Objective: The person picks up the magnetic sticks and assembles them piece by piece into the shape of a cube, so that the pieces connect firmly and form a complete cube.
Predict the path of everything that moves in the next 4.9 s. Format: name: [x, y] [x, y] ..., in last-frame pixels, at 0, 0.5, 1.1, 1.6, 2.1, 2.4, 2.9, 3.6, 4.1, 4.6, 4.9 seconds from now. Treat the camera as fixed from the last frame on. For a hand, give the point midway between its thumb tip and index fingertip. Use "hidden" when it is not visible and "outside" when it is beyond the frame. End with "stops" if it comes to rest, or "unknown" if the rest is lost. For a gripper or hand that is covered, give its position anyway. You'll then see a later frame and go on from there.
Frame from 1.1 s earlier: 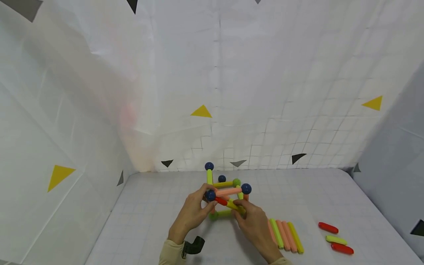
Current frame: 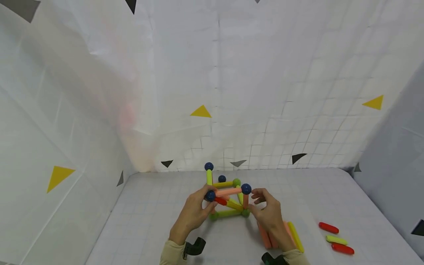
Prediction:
magnetic stick cube frame: [227, 194] [227, 195] [217, 190] [210, 191] [211, 190] [213, 190] [218, 191] [225, 194] [229, 193] stops
long yellow magnetic stick: [235, 206] [234, 207] [219, 206] [202, 206] [201, 202] [203, 202] [206, 203] hidden hidden hidden hidden
left hand: [222, 198] [221, 197] [203, 185] [192, 182] [196, 181] [197, 180] [202, 180] [226, 191] [227, 196] stops
right hand: [253, 201] [245, 210] [234, 215] [221, 220] [238, 203] [238, 206] [241, 207] [244, 214] [246, 213] [252, 210] [261, 219]

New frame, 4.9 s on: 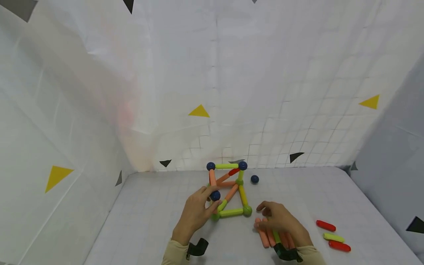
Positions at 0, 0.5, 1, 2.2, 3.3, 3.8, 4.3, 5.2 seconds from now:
dark blue magnetic ball: [254, 180] [254, 180] [254, 180] [278, 189] [257, 188] [249, 189] stops
long pink magnetic stick: [262, 233] [263, 228] [259, 198] [233, 193] stops
right hand: [260, 218] [261, 219] [269, 195] [268, 182] [260, 187] [253, 189] stops

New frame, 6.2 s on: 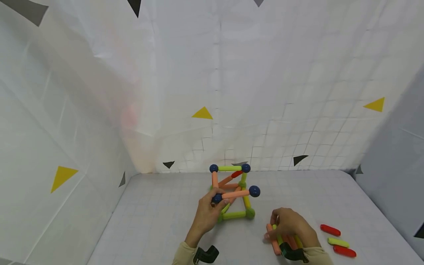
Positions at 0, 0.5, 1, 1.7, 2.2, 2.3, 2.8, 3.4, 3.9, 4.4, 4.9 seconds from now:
long pink magnetic stick: [274, 239] [267, 225] [256, 205] [252, 204] stops
short red magnetic stick: [331, 230] [331, 230] [331, 230] [331, 230] [331, 230] [331, 230] [331, 230] [331, 230] [327, 229] [322, 211] [293, 198]
left hand: [233, 198] [233, 198] [233, 197] [234, 198] [233, 198] [233, 198] [228, 196] [227, 199] [227, 197] stops
right hand: [273, 231] [268, 221] [260, 202] [256, 201] [252, 211] [252, 211] [253, 212] [286, 203] [327, 226] [320, 213] [293, 197]

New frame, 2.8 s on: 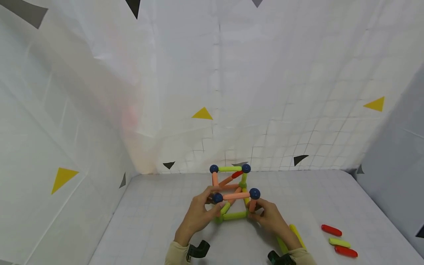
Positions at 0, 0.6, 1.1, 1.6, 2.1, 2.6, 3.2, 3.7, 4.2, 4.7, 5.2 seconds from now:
short red magnetic stick: [331, 230] [331, 230] [328, 229] [322, 211] [293, 198] [269, 199] [237, 210] [228, 206] stops
right hand: [254, 212] [287, 203] [329, 226] [321, 213] [293, 197] [273, 200] [242, 210] [233, 206] [241, 210] [273, 239] [281, 240]

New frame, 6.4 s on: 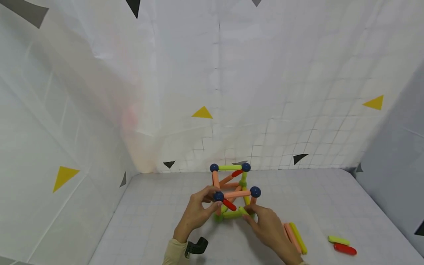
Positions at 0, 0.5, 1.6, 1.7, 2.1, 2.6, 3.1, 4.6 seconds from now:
right hand: [247, 214] [241, 213] [256, 220] [258, 221] [252, 214] [248, 217] [245, 219] [244, 211]

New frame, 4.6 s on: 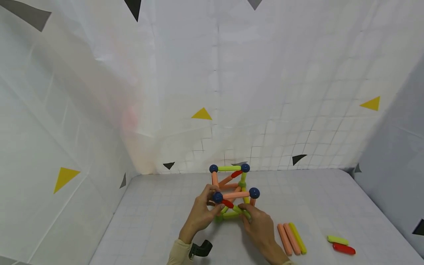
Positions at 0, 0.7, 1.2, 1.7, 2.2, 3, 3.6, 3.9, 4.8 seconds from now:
dark blue magnetic ball: [254, 193] [252, 194] [252, 193] [252, 194] [253, 197] [226, 194] [219, 189] [218, 188] [222, 190]
long pink magnetic stick: [236, 195] [234, 196] [234, 195] [234, 196] [233, 197] [218, 181] [216, 175] [219, 174] [220, 176]
long pink magnetic stick: [252, 202] [251, 202] [251, 205] [251, 205] [252, 208] [227, 205] [219, 201] [219, 199] [223, 202]
short red magnetic stick: [227, 203] [226, 203] [227, 202] [226, 202] [225, 202] [213, 180] hidden hidden hidden
long lime green magnetic stick: [242, 212] [240, 209] [240, 208] [239, 208] [239, 209] [220, 199] hidden hidden hidden
left hand: [226, 199] [226, 199] [227, 199] [221, 200] [221, 215] [220, 204] [225, 208] [224, 207] [225, 202]
right hand: [244, 211] [242, 208] [263, 208] [253, 212] [254, 216] [253, 212] [257, 205] [256, 208] [280, 227]

